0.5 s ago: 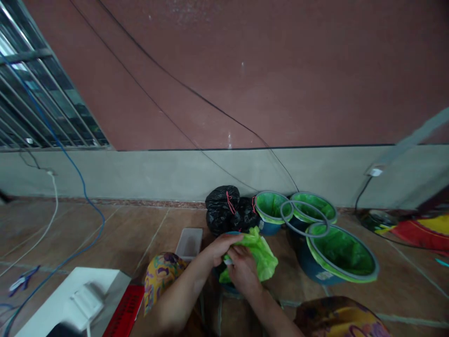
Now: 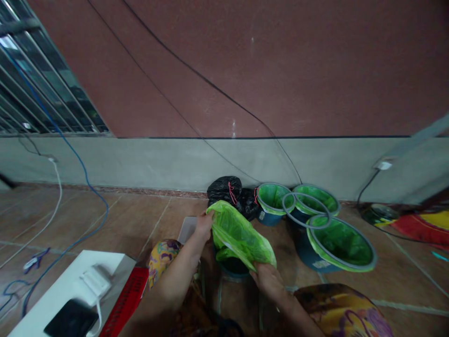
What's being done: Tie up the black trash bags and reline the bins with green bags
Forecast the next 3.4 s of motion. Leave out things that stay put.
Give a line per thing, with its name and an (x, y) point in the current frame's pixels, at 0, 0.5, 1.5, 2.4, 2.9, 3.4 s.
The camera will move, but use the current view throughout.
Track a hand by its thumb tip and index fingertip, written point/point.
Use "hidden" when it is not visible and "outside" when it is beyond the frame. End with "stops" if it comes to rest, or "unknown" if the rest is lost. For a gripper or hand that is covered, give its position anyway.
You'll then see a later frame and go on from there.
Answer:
green trash bag: (240, 239) (241, 241) (244, 243) (241, 254) (237, 252) (236, 252)
right hand: (250, 269)/(248, 268) (261, 266)/(261, 256) (298, 238)/(295, 237) (275, 247)/(270, 249) (264, 242)/(269, 233) (246, 228)/(244, 231)

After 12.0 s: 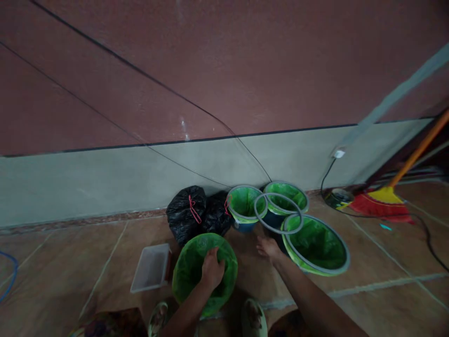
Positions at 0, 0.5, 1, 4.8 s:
grey plastic bin ring: (278, 213) (278, 214) (278, 211) (191, 270)
left hand: (220, 260)/(217, 248) (242, 263)/(245, 257) (235, 259)/(238, 255) (163, 272)/(167, 284)
right hand: (255, 236)/(256, 241) (274, 228)/(273, 230) (274, 224)/(275, 224) unknown

